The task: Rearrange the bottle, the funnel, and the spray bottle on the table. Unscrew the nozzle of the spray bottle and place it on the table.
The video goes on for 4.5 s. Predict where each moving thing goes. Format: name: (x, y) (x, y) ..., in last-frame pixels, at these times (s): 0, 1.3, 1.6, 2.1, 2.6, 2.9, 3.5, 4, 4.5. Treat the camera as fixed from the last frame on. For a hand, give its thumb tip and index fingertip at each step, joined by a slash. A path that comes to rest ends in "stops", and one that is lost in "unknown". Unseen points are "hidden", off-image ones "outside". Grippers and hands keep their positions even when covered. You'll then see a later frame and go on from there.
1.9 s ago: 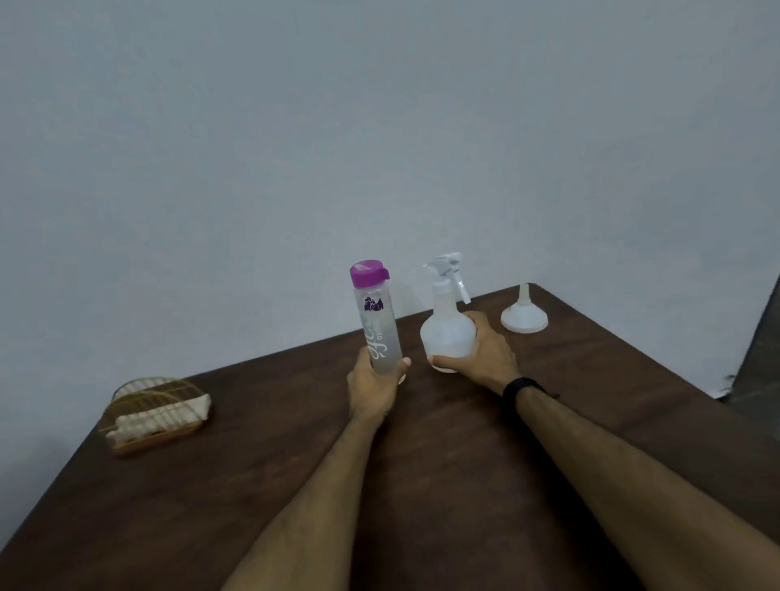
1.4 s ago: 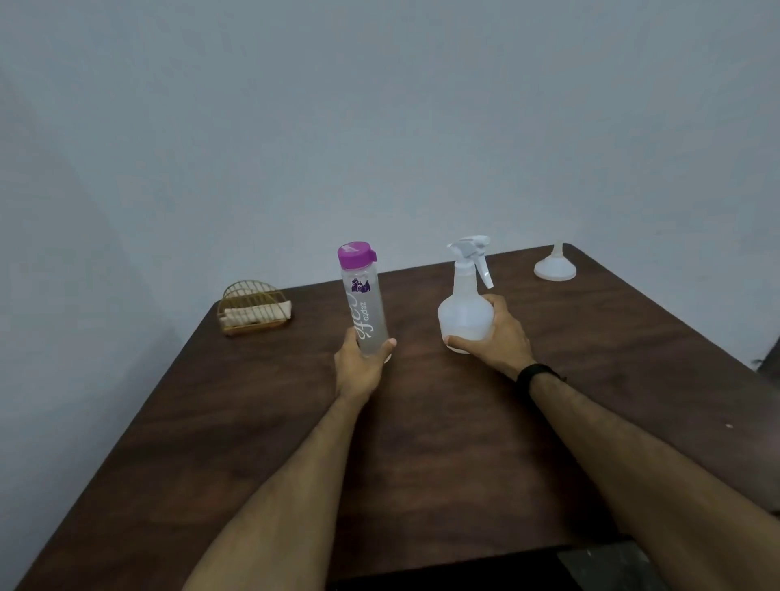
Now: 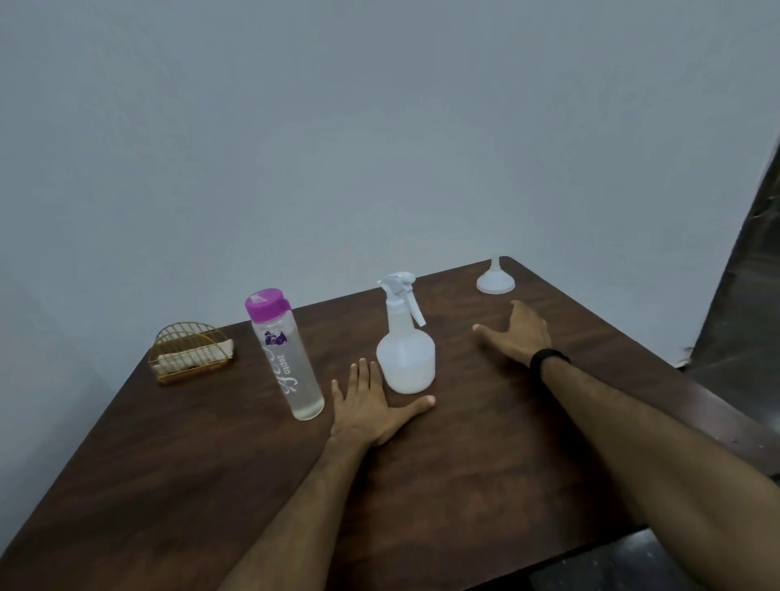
white plastic funnel: (495, 279) (483, 349) (495, 355) stops
left hand: (430, 394)/(369, 357) (426, 398)/(369, 362) (415, 385)/(370, 364) (386, 364)/(364, 348) (394, 296)/(402, 299) (401, 305)/(406, 307) stops
right hand: (473, 324)/(515, 303) (472, 368)/(484, 337) (482, 340)/(508, 312) (385, 356)/(399, 328) (387, 353)/(396, 326) (387, 353)/(394, 321) (387, 354)/(394, 335) stops

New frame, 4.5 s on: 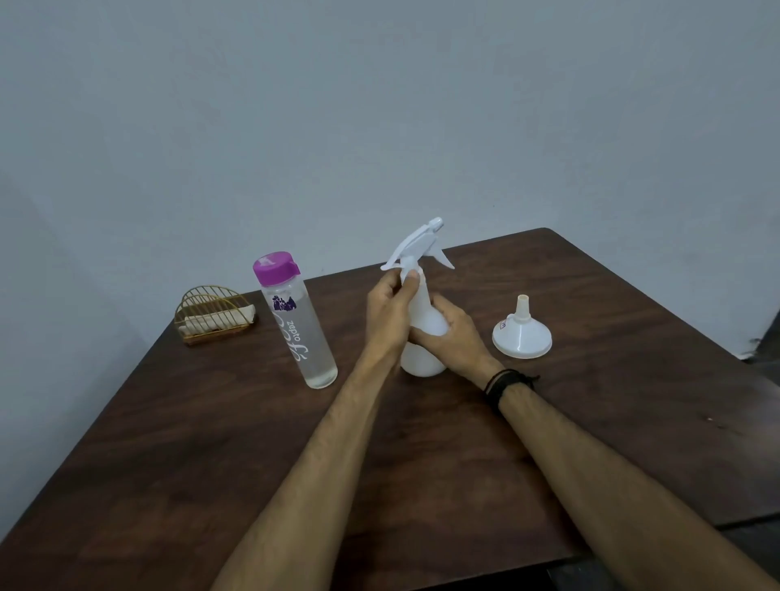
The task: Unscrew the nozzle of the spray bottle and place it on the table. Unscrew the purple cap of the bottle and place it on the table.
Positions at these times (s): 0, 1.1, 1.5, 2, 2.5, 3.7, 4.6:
clear water bottle: (300, 327) (300, 327) (300, 327) (300, 327) (300, 327) (356, 333) (366, 340)
purple bottle cap: (275, 268) (275, 268) (275, 268) (275, 268) (275, 268) (328, 270) (344, 277)
white spray nozzle with tube: (416, 246) (365, 59) (178, 36) (258, 367) (286, 418) (298, 408) (298, 408)
left hand: (417, 273)/(423, 278) (381, 108)/(382, 124) (259, 77)/(279, 103) (264, 386)/(261, 386) (287, 431)/(265, 409) (360, 262)/(341, 246) (382, 299)/(339, 250)
right hand: (401, 328)/(410, 307) (399, 329)/(411, 302) (402, 333)/(416, 305) (404, 334)/(416, 314) (403, 331)/(416, 310) (362, 352)/(385, 294) (342, 360)/(360, 297)

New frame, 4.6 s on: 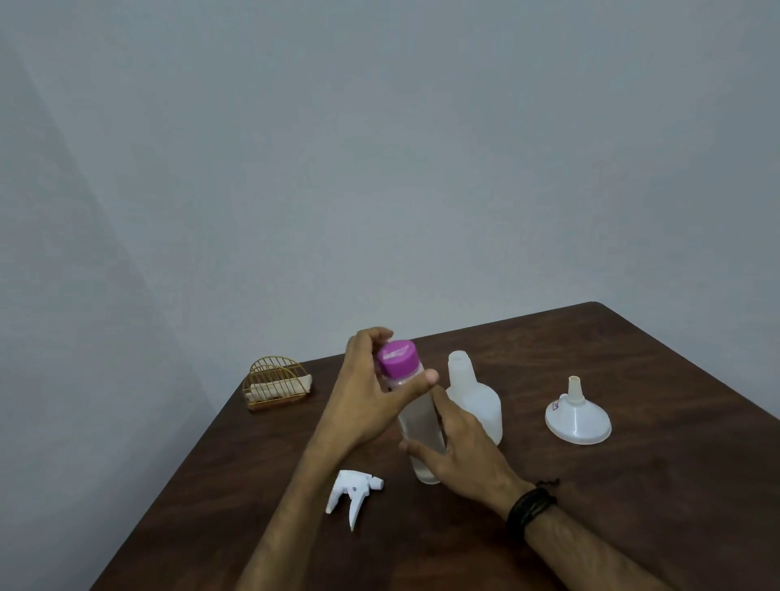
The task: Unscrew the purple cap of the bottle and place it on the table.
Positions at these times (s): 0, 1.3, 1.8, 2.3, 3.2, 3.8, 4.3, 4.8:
purple bottle cap: (399, 358) (404, 357) (408, 354) (401, 355) (403, 352) (354, 344) (351, 439) (338, 457)
left hand: (434, 381)/(395, 334) (406, 386)/(416, 329) (442, 366)/(409, 314) (435, 368)/(389, 322) (433, 360)/(402, 325) (379, 339)/(358, 325) (369, 449)/(349, 425) (345, 457)/(335, 446)

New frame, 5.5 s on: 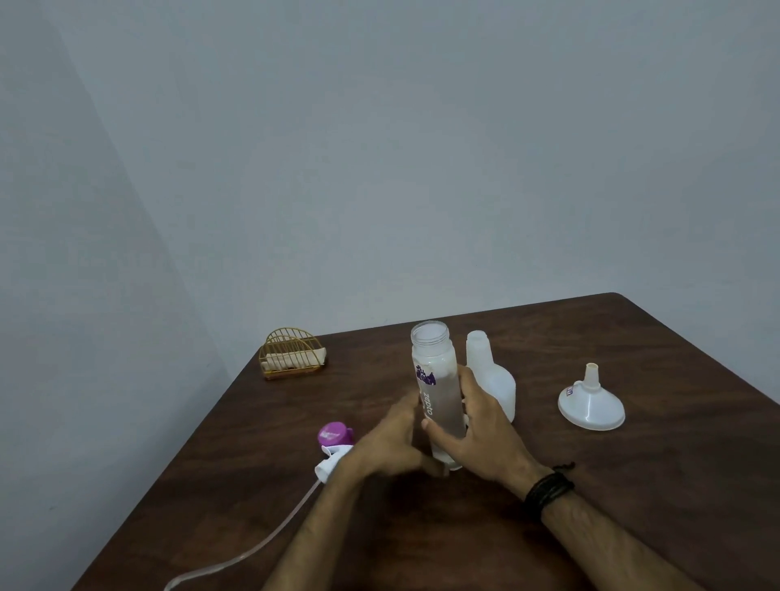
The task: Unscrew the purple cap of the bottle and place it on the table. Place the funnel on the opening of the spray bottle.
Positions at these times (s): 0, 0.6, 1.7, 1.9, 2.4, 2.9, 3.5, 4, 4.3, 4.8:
clear water bottle: (439, 394) (469, 413) (516, 400) stops
white spray bottle body: (490, 383) (490, 383) (426, 439) (428, 442) (424, 442) (423, 447) (417, 459) (418, 459) (421, 454) (419, 464)
white plastic funnel: (591, 403) (591, 403) (591, 403) (591, 403) (616, 442) (615, 493) (516, 456) (408, 334) (406, 360) (405, 374)
left hand: (437, 470)/(436, 395) (449, 403)/(444, 369) (454, 435)/(421, 400) (453, 438)/(419, 401) (452, 440)/(416, 401) (449, 443)/(415, 406) (447, 456)/(413, 417) (447, 454)/(411, 416) (448, 453)/(410, 411) (429, 431)/(374, 375)
right hand: (421, 419)/(436, 370) (448, 437)/(468, 384) (524, 412)/(530, 369) (580, 383)/(590, 352) (612, 434)/(647, 433) (640, 506)/(657, 502) (524, 508)/(552, 411) (394, 367)/(420, 311) (398, 389)/(415, 346) (433, 392)/(491, 326)

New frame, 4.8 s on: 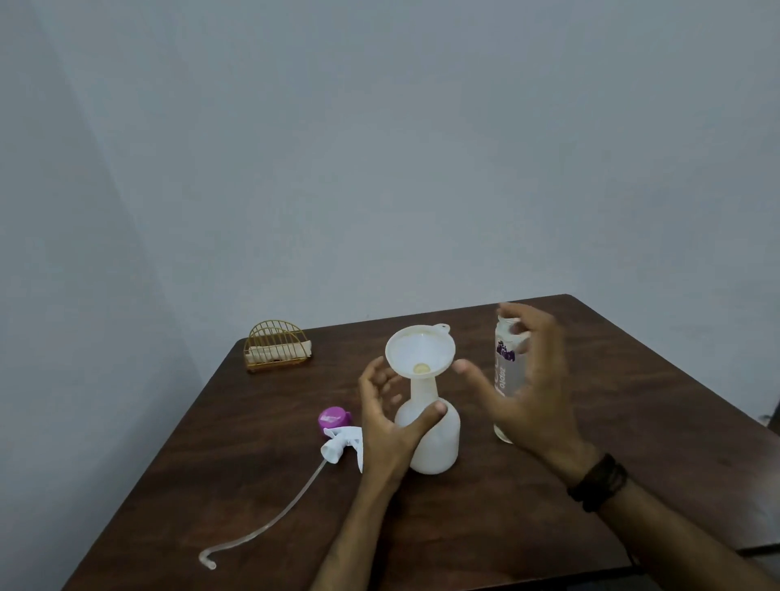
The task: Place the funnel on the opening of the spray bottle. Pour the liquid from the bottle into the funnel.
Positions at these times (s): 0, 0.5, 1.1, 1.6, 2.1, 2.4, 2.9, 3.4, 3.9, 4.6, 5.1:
clear water bottle: (508, 373) (513, 371) (487, 358) (489, 347) (505, 346) (509, 338) (511, 337) (502, 359) (508, 339) (510, 319) (509, 317)
left hand: (446, 400)/(388, 356) (463, 373)/(410, 331) (460, 360)/(403, 322) (457, 360)/(404, 321) (457, 361)/(404, 321) (457, 359)/(405, 321) (458, 359)/(406, 321) (460, 362)/(409, 325) (465, 357)/(415, 320) (459, 356)/(410, 322) (456, 355)/(406, 321)
right hand: (458, 363)/(504, 309) (476, 374)/(511, 331) (462, 367)/(474, 325) (480, 357)/(470, 324) (484, 351)/(470, 317) (490, 344)/(469, 316) (491, 343)/(470, 315) (491, 374)/(480, 335) (488, 343)/(473, 312) (501, 332)/(468, 303) (503, 330)/(465, 301)

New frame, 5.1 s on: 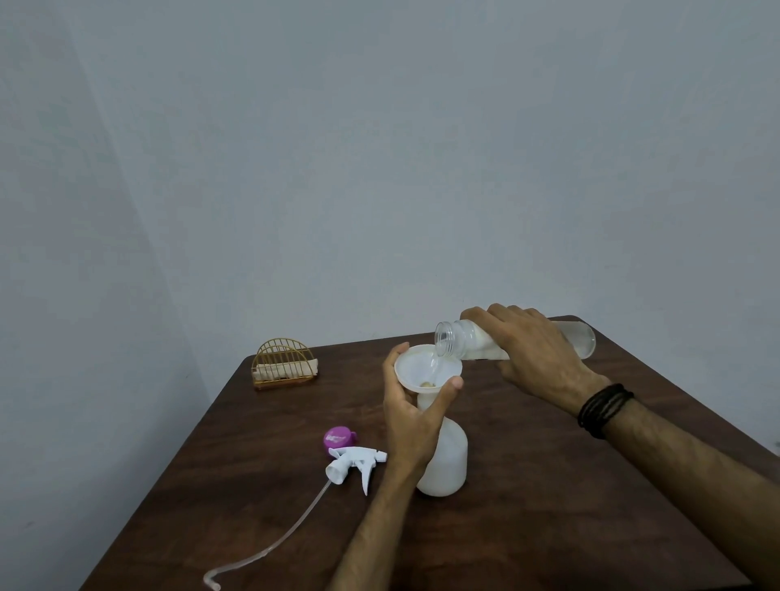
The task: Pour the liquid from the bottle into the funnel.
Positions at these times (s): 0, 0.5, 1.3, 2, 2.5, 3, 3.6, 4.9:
clear water bottle: (512, 339) (513, 336) (518, 331) (521, 326) (521, 322) stops
right hand: (506, 351)/(469, 323) (508, 349)/(469, 321) (512, 346)/(470, 319) (506, 339)/(471, 315) (502, 335)/(471, 312) (506, 335)/(472, 315) (506, 338)/(473, 317) (517, 333)/(477, 315)

